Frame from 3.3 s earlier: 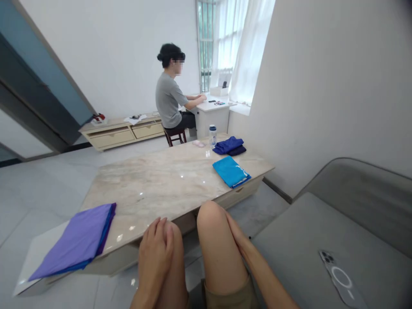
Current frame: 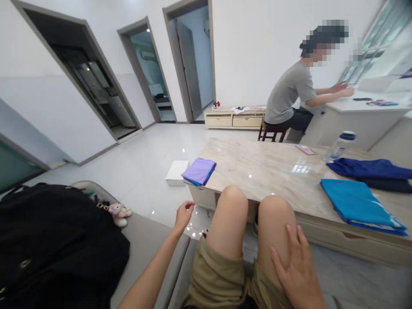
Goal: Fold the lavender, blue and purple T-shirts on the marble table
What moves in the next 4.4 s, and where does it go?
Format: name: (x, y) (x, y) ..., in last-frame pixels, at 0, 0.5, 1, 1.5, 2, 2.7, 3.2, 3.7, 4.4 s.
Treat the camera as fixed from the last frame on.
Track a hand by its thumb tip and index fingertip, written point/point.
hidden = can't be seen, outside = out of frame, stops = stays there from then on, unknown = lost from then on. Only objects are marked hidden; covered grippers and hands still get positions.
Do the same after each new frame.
lavender T-shirt: (199, 170) (199, 170) (201, 169) (215, 133) (246, 163) (244, 145) (289, 107) (270, 132) (280, 138)
left hand: (193, 205)/(196, 203) (180, 178)/(180, 176) (191, 161)/(190, 162) (222, 82)/(219, 82) (240, 81)/(236, 82) (229, 31)/(218, 39) (183, 49)/(181, 48) unknown

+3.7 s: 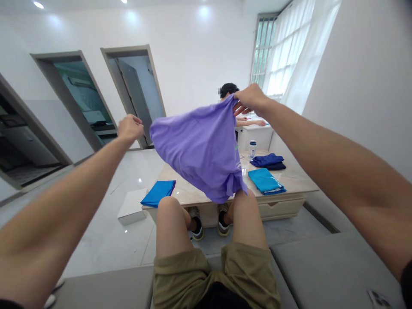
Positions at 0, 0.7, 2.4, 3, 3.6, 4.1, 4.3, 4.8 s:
lavender T-shirt: (203, 148) (209, 151) (227, 174) (255, 196) (229, 214) (195, 214) (195, 210) (219, 189)
right hand: (238, 92)/(236, 106) (213, 79)/(213, 92) (225, 121)/(226, 115) (308, 160)/(303, 152) (301, 240)/(282, 221) (202, 227)/(201, 214) (210, 206)/(209, 204) (244, 138)/(237, 134)

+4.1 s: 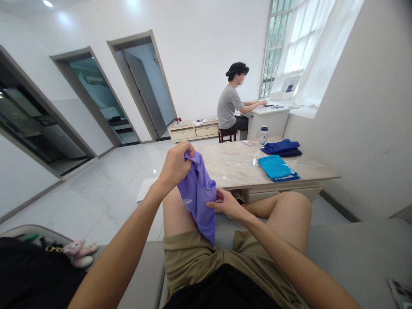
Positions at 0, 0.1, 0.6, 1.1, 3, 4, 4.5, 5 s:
lavender T-shirt: (200, 196) (200, 192) (225, 172) (221, 178) (223, 188) (219, 169) stops
left hand: (187, 160)/(191, 157) (182, 157)/(183, 154) (196, 174)/(192, 169) (198, 146)/(196, 153) (199, 147)/(195, 150) (199, 183)/(196, 181) (192, 183)/(191, 185) (192, 187)/(190, 190)
right hand: (206, 207)/(205, 196) (214, 188)/(214, 187) (249, 116)/(241, 113) (265, 109)/(263, 115) (232, 142)/(234, 143) (243, 183)/(242, 179) (255, 182)/(256, 183) (257, 183)/(259, 186)

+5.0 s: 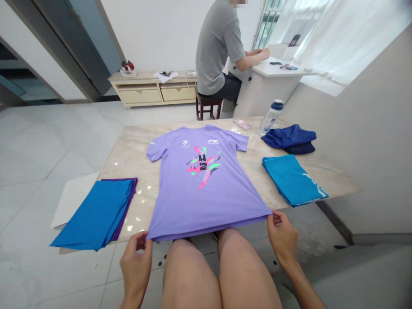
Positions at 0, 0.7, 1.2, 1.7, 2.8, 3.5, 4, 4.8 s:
lavender T-shirt: (202, 179) (201, 186) (206, 193) (208, 193) (211, 192) (211, 192) (210, 194) (213, 195)
left hand: (151, 235)/(147, 234) (148, 260)/(147, 261) (159, 262)/(159, 266) (161, 267)/(160, 272) (169, 176)/(168, 169) (175, 193)/(168, 188) (163, 206)/(163, 197) (166, 203)/(172, 199)
right hand: (269, 213)/(268, 213) (258, 236)/(256, 240) (252, 240)/(249, 240) (260, 227)/(259, 231) (247, 190)/(245, 193) (247, 191)/(245, 193) (189, 172)/(198, 171) (176, 166)/(183, 163)

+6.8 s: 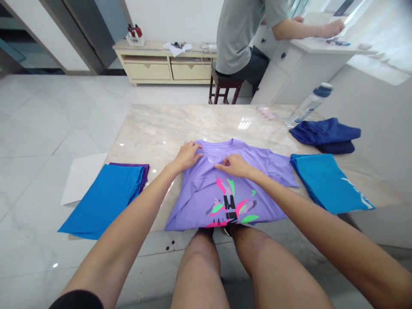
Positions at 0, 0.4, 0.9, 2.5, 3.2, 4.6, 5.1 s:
lavender T-shirt: (229, 187) (226, 191) (225, 186) (224, 185) (223, 186) (220, 188) (218, 163)
left hand: (200, 154)/(202, 150) (190, 149)/(191, 150) (202, 163)/(201, 155) (209, 179)/(209, 168) (210, 180)/(209, 168) (195, 154)/(186, 152) (188, 90)/(175, 98)
right hand: (215, 165)/(223, 170) (213, 175)/(217, 182) (245, 180)/(247, 184) (286, 167)/(291, 163) (249, 168)/(244, 162) (244, 158)/(249, 152) (267, 92)/(266, 96)

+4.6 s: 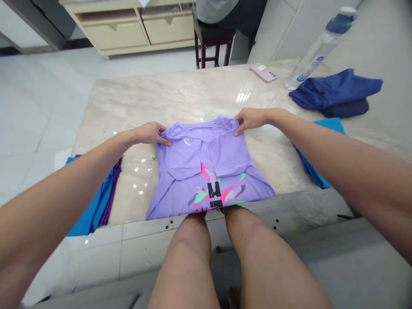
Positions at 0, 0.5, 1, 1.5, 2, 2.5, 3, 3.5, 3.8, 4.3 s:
lavender T-shirt: (207, 170) (202, 143) (204, 165) (202, 167) (206, 171) (199, 174) (200, 170) (201, 179) (186, 180) (176, 185)
left hand: (173, 135)/(164, 134) (137, 42)/(125, 59) (148, 165)/(155, 167) (143, 187)/(155, 187) (142, 208)/(145, 213) (238, 180)/(241, 179) (268, 175)/(267, 170) (272, 192)/(268, 192) (226, 196)/(222, 204) (166, 212)/(160, 218)
right hand: (232, 134)/(239, 127) (254, 34)/(254, 42) (260, 149)/(253, 151) (262, 164)/(254, 166) (278, 170)/(269, 172) (275, 154)/(267, 153) (278, 153)/(272, 152) (254, 144)/(256, 150) (237, 130)/(236, 137) (168, 139)/(172, 142)

